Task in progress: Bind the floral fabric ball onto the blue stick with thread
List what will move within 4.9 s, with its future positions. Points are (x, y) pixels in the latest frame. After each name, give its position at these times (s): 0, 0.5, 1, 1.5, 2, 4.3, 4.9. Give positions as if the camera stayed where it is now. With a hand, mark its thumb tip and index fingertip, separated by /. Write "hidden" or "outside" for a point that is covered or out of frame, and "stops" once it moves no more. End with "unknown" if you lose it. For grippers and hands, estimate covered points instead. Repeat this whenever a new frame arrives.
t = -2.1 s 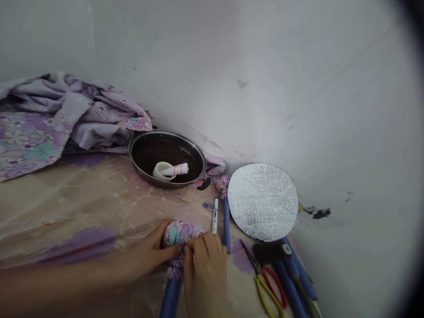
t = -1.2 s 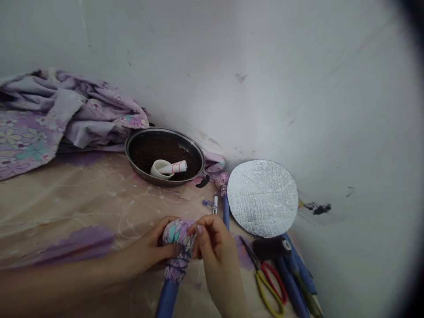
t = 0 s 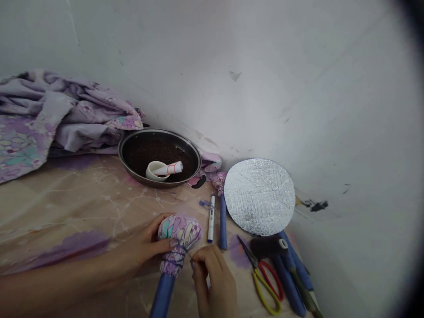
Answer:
blue stick with floral fabric ball: (170, 269) (169, 286) (171, 273) (173, 260) (173, 266) stops
red and yellow scissors: (257, 266) (257, 266) (257, 266) (257, 266) (257, 266) (216, 291) (206, 273)
sewing needle: (187, 254) (192, 263) (190, 251) (194, 250) (197, 251) hidden hidden
left hand: (178, 241)/(180, 220) (178, 265)/(185, 232) (181, 258)/(183, 225) (179, 248)/(181, 217) (170, 247)/(178, 210) (177, 241)/(166, 251) (178, 241)/(168, 252)
right hand: (198, 263)/(184, 266) (200, 246)/(191, 262) (192, 233)/(190, 248) (203, 247)/(194, 259) (207, 247)/(198, 259) (226, 311)/(216, 289) (210, 291)/(204, 276)

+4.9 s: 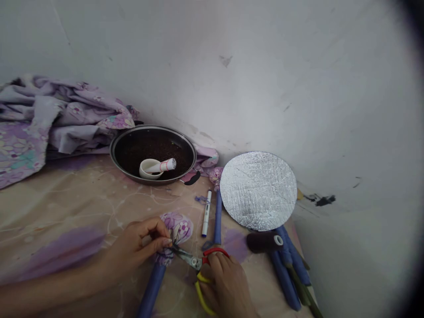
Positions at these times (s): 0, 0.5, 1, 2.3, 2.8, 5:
blue stick with floral fabric ball: (163, 259) (163, 259) (163, 259) (163, 259) (163, 249) (135, 222)
red and yellow scissors: (199, 265) (196, 261) (197, 260) (255, 277) stops
sewing needle: hidden hidden hidden (154, 190) (128, 140) hidden
left hand: (170, 237)/(162, 246) (173, 238)/(161, 247) (175, 237)/(162, 245) (169, 198)/(158, 202) (142, 139)/(134, 147) (185, 289)/(177, 278)
right hand: (207, 280)/(200, 267) (197, 275)/(197, 266) (195, 274)/(199, 269) (177, 272)/(179, 280) (143, 256)/(158, 265) (222, 284)/(206, 275)

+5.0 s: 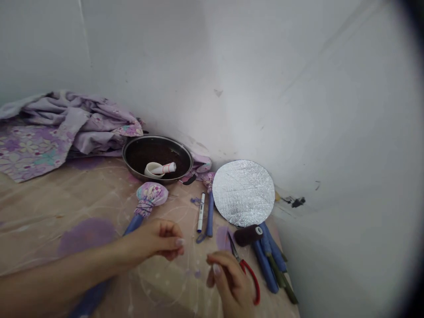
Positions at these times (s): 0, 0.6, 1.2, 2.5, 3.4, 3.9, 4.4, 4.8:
dark thread spool: (248, 235) (248, 235) (248, 235) (247, 233) (192, 239) (188, 233) (194, 256) (195, 251)
left hand: (185, 256)/(177, 257) (204, 232)/(195, 233) (196, 235)/(193, 236) (192, 230)/(199, 221) (195, 221)/(200, 241) (187, 209)/(193, 239) (203, 262)/(205, 256) (198, 237)/(184, 243)
right hand: (213, 252)/(200, 254) (203, 212)/(203, 230) (197, 215)/(200, 229) (266, 214)/(266, 225) (229, 208)/(228, 218) (217, 234)/(211, 245) (216, 215)/(208, 223) (221, 213)/(215, 225)

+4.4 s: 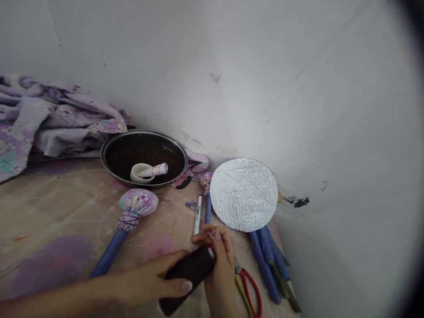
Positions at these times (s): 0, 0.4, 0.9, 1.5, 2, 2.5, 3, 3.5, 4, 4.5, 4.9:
dark thread spool: (188, 277) (188, 274) (189, 272) (175, 273) (179, 275) stops
sewing needle: hidden hidden hidden hidden (197, 252) (199, 245) (192, 244) (184, 243) hidden hidden hidden
left hand: (198, 293)/(201, 272) (192, 255)/(177, 261) (197, 246)/(176, 259) (185, 228)/(160, 240) (168, 200)/(161, 206) (199, 237)/(192, 250) (205, 244)/(181, 249) (200, 232)/(185, 241) (195, 235)/(185, 244) (181, 263)/(168, 268) (201, 220)/(197, 243)
right hand: (213, 228)/(204, 234) (219, 224)/(213, 238) (217, 228)/(211, 241) (191, 252)/(180, 265) (204, 245)/(196, 256) (203, 243)/(196, 251) (205, 245)/(205, 238) (212, 249)/(197, 257) (198, 250)/(189, 245) (201, 249)/(195, 254) (199, 243)/(192, 249)

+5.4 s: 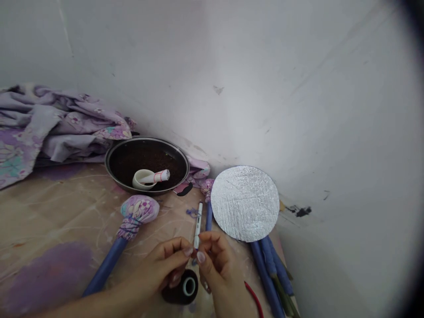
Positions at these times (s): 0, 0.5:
left hand: (200, 244)/(185, 263) (198, 253)/(181, 268)
right hand: (195, 246)/(196, 243) (195, 256)/(194, 262)

